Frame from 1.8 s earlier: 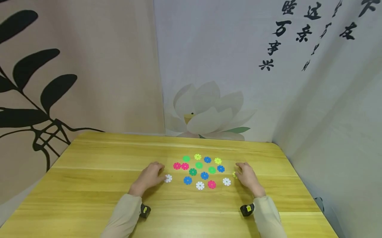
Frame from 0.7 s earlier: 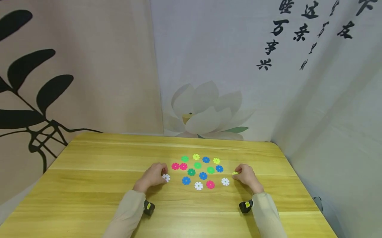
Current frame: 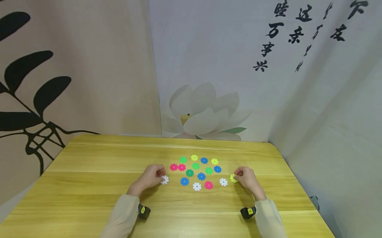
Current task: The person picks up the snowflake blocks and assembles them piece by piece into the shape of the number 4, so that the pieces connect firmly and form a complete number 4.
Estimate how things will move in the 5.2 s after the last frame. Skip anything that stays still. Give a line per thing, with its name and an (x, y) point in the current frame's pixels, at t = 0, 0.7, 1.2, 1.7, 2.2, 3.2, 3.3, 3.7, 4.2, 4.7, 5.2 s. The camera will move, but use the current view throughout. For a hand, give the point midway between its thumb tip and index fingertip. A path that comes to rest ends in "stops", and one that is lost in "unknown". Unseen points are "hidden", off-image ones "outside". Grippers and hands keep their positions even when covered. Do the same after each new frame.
white snowflake block: (165, 180) (172, 173) (178, 171) (183, 172) (186, 174) (186, 175) (187, 175) (185, 171) (180, 166) (176, 162) (178, 162)
yellow snowflake block: (233, 178) (220, 176) (211, 175) (201, 175) (195, 175) (192, 177) (192, 176) (191, 172) (185, 167) (182, 163) (184, 163)
left hand: (161, 177) (167, 174) (174, 172) (178, 174) (181, 175) (183, 175) (183, 175) (181, 172) (176, 168) (173, 163) (175, 163)
right hand: (231, 176) (220, 175) (210, 175) (200, 174) (194, 174) (191, 177) (191, 176) (197, 170) (217, 172) (220, 179) (221, 181)

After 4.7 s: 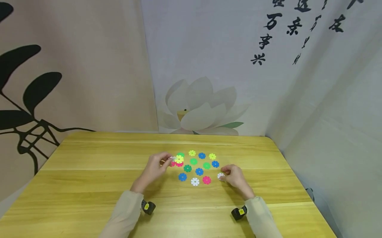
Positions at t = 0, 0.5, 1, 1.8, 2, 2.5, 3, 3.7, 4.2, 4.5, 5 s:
white snowflake block: (221, 176) (222, 175) (216, 172) (192, 157) (192, 156) (191, 156) (192, 154) (188, 154) stops
right hand: (217, 174) (218, 176) (213, 170) (193, 157) (193, 156) (190, 157) (192, 154) (211, 159) (211, 164) (211, 165) (214, 166)

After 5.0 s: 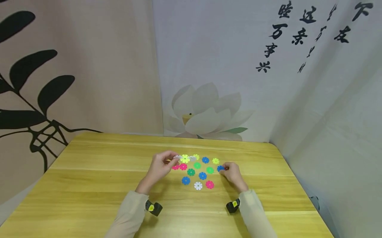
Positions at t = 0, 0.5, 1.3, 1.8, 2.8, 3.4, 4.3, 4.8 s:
blue snowflake block: (220, 169) (214, 169) (201, 161) (202, 162) (200, 165) (202, 162) stops
right hand: (217, 170) (212, 169) (200, 163) (201, 164) (200, 165) (198, 160) (202, 161) (201, 161)

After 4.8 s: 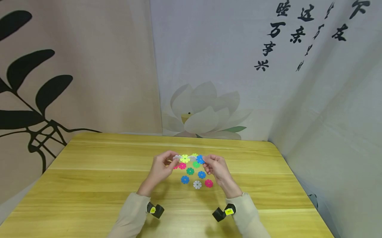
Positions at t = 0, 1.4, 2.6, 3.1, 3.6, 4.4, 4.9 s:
white snowflake block: (177, 157) (172, 156) (170, 153) (171, 153) (169, 151) (159, 150) (162, 151)
yellow snowflake block: (184, 159) (180, 156) (179, 154) (180, 154) (177, 153) (168, 151) (170, 152)
white snowflake block: (192, 158) (188, 155) (188, 155) (189, 155) (186, 154) (176, 152) (179, 153)
blue snowflake block: (201, 159) (196, 157) (195, 157) (196, 157) (193, 158) (193, 158) (187, 156)
left hand: (176, 158) (182, 157) (182, 156) (184, 156) (181, 156) (171, 153) (174, 155)
right hand: (200, 160) (195, 158) (196, 158) (197, 158) (194, 161) (194, 160) (188, 158)

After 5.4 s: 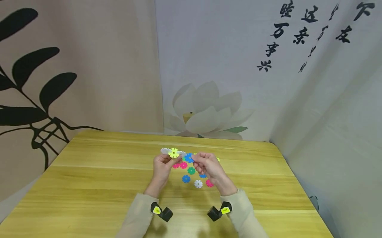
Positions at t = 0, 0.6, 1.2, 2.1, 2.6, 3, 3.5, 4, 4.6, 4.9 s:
white snowflake block: (182, 154) (183, 154) (183, 150) (178, 146) (178, 147) (178, 147) (177, 147) (180, 147) stops
blue snowflake block: (189, 158) (190, 158) (190, 152) (185, 148) (185, 149) (185, 148) (185, 149) (187, 149) stops
pink snowflake block: (209, 183) (209, 183) (209, 183) (209, 183) (212, 183) (212, 183) (212, 179) (206, 157) (200, 151) (199, 151)
left hand: (177, 156) (180, 156) (179, 152) (175, 148) (175, 149) (174, 149) (175, 149) (177, 149) stops
right hand: (190, 159) (190, 159) (192, 153) (204, 180) (206, 184) (207, 185) (208, 178) (203, 157) (197, 152) (195, 152)

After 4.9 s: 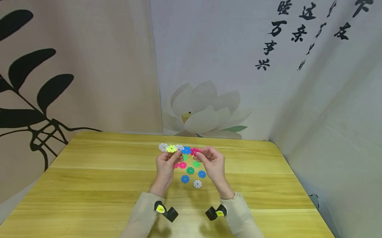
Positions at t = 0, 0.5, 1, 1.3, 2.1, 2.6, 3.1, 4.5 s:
white snowflake block: (164, 147) (163, 146) (159, 148) (157, 149) (148, 150) (147, 150) (147, 151) (152, 158)
yellow snowflake block: (172, 149) (172, 148) (167, 150) (165, 150) (157, 151) (156, 151) (156, 151) (160, 158)
white snowflake block: (180, 148) (180, 147) (175, 150) (173, 150) (164, 151) (165, 150) (165, 151) (169, 157)
blue snowflake block: (186, 150) (187, 149) (182, 152) (181, 152) (172, 152) (172, 152) (172, 152) (176, 158)
pink snowflake block: (195, 152) (194, 151) (189, 152) (188, 152) (178, 154) (178, 153) (178, 154) (183, 161)
light green snowflake block: (209, 170) (209, 170) (209, 170) (209, 170) (209, 170) (209, 170) (209, 172) (193, 163)
left hand: (177, 151) (177, 150) (181, 154) (182, 154) (175, 155) (173, 155) (174, 155) (177, 162)
right hand: (193, 152) (193, 151) (189, 152) (188, 153) (202, 164) (204, 171) (205, 173) (194, 165)

